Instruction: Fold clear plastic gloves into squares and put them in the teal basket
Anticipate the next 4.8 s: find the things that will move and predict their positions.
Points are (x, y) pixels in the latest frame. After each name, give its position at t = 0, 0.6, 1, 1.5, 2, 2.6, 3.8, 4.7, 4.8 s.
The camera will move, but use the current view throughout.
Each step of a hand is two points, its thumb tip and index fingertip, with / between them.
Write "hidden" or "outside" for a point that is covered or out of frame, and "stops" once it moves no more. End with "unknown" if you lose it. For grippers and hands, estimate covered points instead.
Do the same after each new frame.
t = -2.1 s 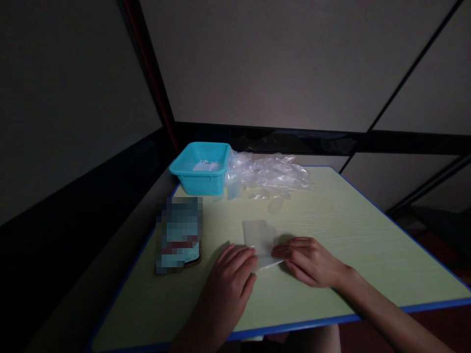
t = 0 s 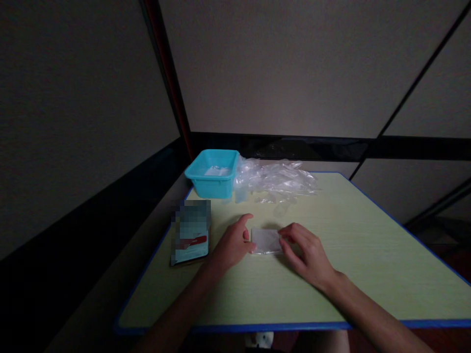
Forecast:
left hand: (251, 248)/(255, 218) (250, 243)/(255, 220) (266, 264)/(268, 234) (261, 263)/(265, 235) (258, 261)/(264, 235) (258, 268)/(271, 247) (261, 276)/(261, 229) unknown
right hand: (282, 242)/(277, 239) (260, 274)/(260, 233) (261, 276)/(261, 231) (262, 278)/(262, 233) (265, 277)/(263, 234) unknown

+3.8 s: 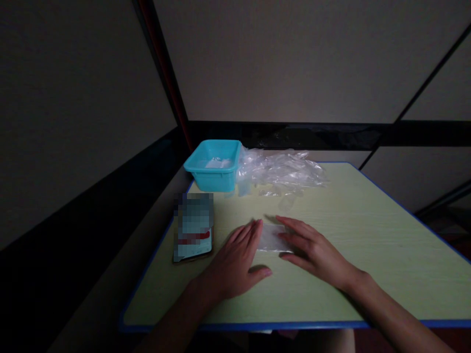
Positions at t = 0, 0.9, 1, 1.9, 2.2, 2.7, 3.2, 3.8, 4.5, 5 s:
right hand: (284, 257)/(276, 237) (281, 256)/(277, 255) (281, 251)/(276, 249) (272, 235)/(280, 211) (271, 235)/(278, 217) (272, 237)/(279, 221) (270, 240)/(266, 232) (271, 240)/(266, 222) (276, 234)/(273, 217) (276, 235)/(274, 215)

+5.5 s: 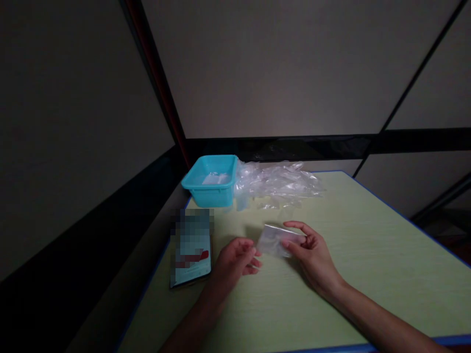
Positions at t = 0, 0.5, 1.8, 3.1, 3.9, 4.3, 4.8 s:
folded clear plastic glove: (278, 241) (267, 266) (269, 259) (260, 251) (264, 256) (266, 253) (265, 259)
right hand: (282, 243)/(283, 226) (283, 278)/(266, 264) (277, 249)/(276, 225) (285, 239)/(281, 226) (277, 264)/(267, 244) (277, 260)/(269, 243) (274, 259)/(270, 250)

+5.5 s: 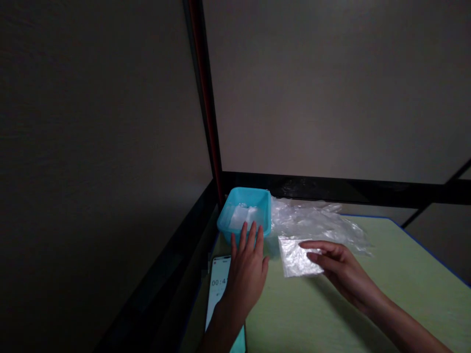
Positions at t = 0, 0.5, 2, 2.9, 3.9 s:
folded clear plastic glove: (300, 256) (297, 225) (242, 225) (245, 220) (245, 220)
left hand: (261, 256)/(264, 229) (260, 270)/(264, 240) (259, 280)/(264, 247) (258, 280)/(265, 247) (263, 263)/(265, 238)
right hand: (308, 254)/(301, 245) (303, 228)/(300, 218) (256, 224)/(246, 223) (270, 208)/(265, 208) (327, 269)/(323, 274)

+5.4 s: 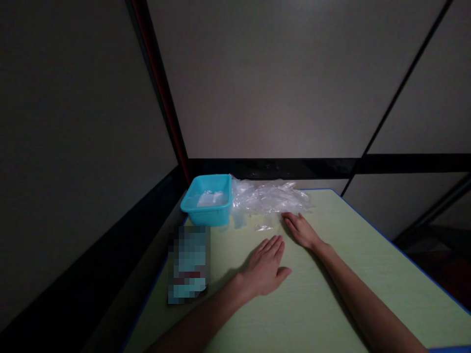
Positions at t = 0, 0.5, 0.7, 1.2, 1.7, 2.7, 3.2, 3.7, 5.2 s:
flat clear plastic glove: (269, 214) (272, 239) (271, 237) (279, 246) (268, 260) (275, 286) (275, 282) stops
left hand: (291, 271)/(286, 245) (288, 295)/(287, 285) (286, 290)/(289, 280) (286, 313)/(294, 284) (304, 336)/(312, 302) outside/(316, 312) outside/(316, 313) outside/(316, 313) outside/(318, 325)
right hand: (286, 221)/(281, 217) (290, 219)/(285, 215) (290, 219)/(285, 216) (291, 219)/(286, 217) (287, 223)/(282, 224) (283, 232)/(276, 229) (286, 237)/(286, 236) (287, 258)/(286, 245) (258, 249)/(246, 238)

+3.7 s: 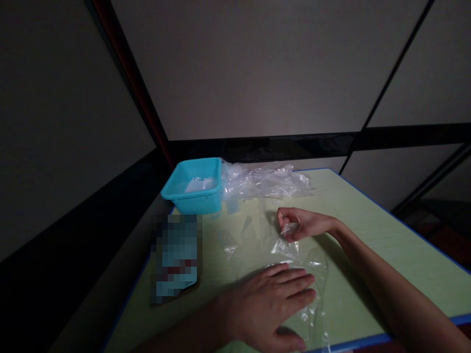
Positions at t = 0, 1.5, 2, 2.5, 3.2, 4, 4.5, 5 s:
flat clear plastic glove: (275, 267) (274, 266) (277, 266) (288, 257) (281, 261) (294, 260) (297, 256) (289, 253)
left hand: outside/(322, 297) outside/(324, 309) outside/(334, 310) (341, 280)/(330, 247) (271, 270)/(255, 241) (250, 292)/(256, 257) (249, 290)/(250, 257) (254, 290)/(249, 257)
right hand: (286, 241)/(284, 228) (254, 235)/(240, 224) (255, 233)/(242, 219) (281, 205)/(270, 197) (293, 275)/(281, 239) (226, 306)/(242, 251) (241, 291)/(259, 249) (311, 303)/(325, 259)

